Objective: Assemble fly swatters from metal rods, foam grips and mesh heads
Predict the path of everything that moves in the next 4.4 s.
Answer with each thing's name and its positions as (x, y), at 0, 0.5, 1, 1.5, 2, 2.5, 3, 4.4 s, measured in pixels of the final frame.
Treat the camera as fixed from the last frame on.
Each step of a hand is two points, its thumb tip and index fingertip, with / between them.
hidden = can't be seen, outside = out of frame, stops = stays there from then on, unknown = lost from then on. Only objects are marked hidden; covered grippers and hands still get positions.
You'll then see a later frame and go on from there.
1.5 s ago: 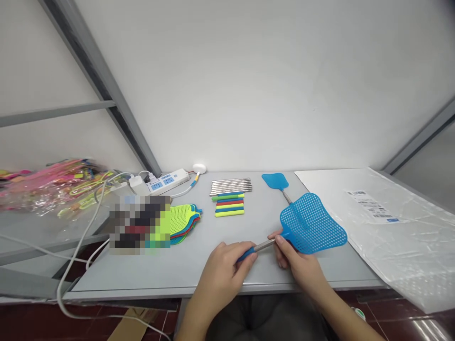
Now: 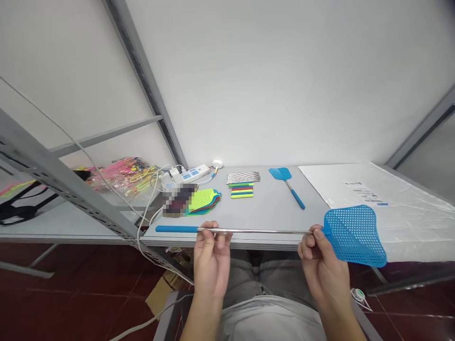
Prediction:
blue fly swatter: (274, 231) (315, 241) (292, 235) (319, 235) (289, 234) (292, 236) (296, 244) (302, 235)
left hand: (208, 233)/(211, 228) (223, 236)/(230, 233) (151, 231)/(164, 229) (204, 234)/(213, 230) (150, 235)/(160, 231) (147, 232)/(152, 231) (167, 233)/(176, 230) (294, 284)/(284, 241)
right hand: (311, 231)/(309, 229) (303, 239)/(293, 239) (379, 229)/(369, 233) (332, 232)/(319, 233) (347, 226)/(337, 230) (400, 232)/(393, 235) (412, 245)/(392, 241) (307, 217)/(300, 228)

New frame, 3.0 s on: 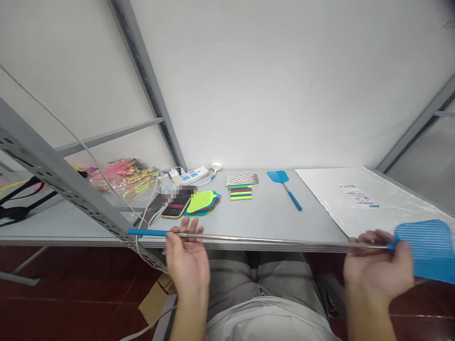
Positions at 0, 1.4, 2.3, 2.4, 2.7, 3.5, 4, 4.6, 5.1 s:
blue fly swatter: (295, 242) (301, 234) (272, 184) (273, 183) (281, 186) (274, 184) (273, 184) (266, 173) (266, 173)
left hand: (170, 232)/(179, 229) (294, 280)/(284, 240) (283, 194)/(282, 189) (283, 194)/(283, 189) (284, 203)/(287, 189) (284, 201)/(283, 190) (285, 199)/(282, 188) (240, 208)/(244, 198) (237, 208)/(239, 198)
right hand: (401, 243)/(383, 239) (305, 218)/(298, 228) (292, 198)/(293, 199) (291, 198)/(292, 199) (291, 199)/(290, 195) (287, 200)/(287, 197) (286, 198)/(286, 196) (261, 192)/(258, 191) (233, 177)/(236, 181)

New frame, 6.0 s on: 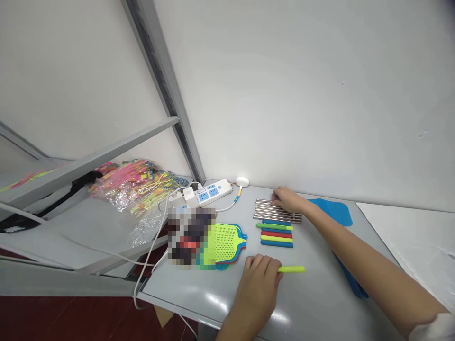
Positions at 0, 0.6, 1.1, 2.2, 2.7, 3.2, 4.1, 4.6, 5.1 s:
yellow-green foam grip: (287, 269) (269, 261) (276, 286) (287, 292) (282, 296) (280, 305) (190, 340) outside outside
telescopic metal rod: (277, 201) (307, 229) (336, 310) (343, 306) (317, 306) (310, 316) (188, 307) (177, 312) (242, 331)
yellow-green mesh swatter head: (222, 243) (222, 243) (222, 243) (222, 243) (222, 243) (222, 243) (219, 248) (224, 251) (390, 325)
left hand: (277, 273)/(283, 273) (269, 268)/(267, 266) (283, 290)/(266, 298) (298, 300)/(286, 298) (266, 264)/(276, 279) (256, 261)/(291, 292) outside outside outside
right hand: (271, 202)/(270, 196) (309, 230)/(309, 237) (343, 330)/(335, 316) (315, 299)/(307, 296) (313, 303)/(316, 307) (315, 315)/(312, 326) (214, 289)/(212, 247) (235, 269)/(220, 264) (400, 336)/(381, 311)

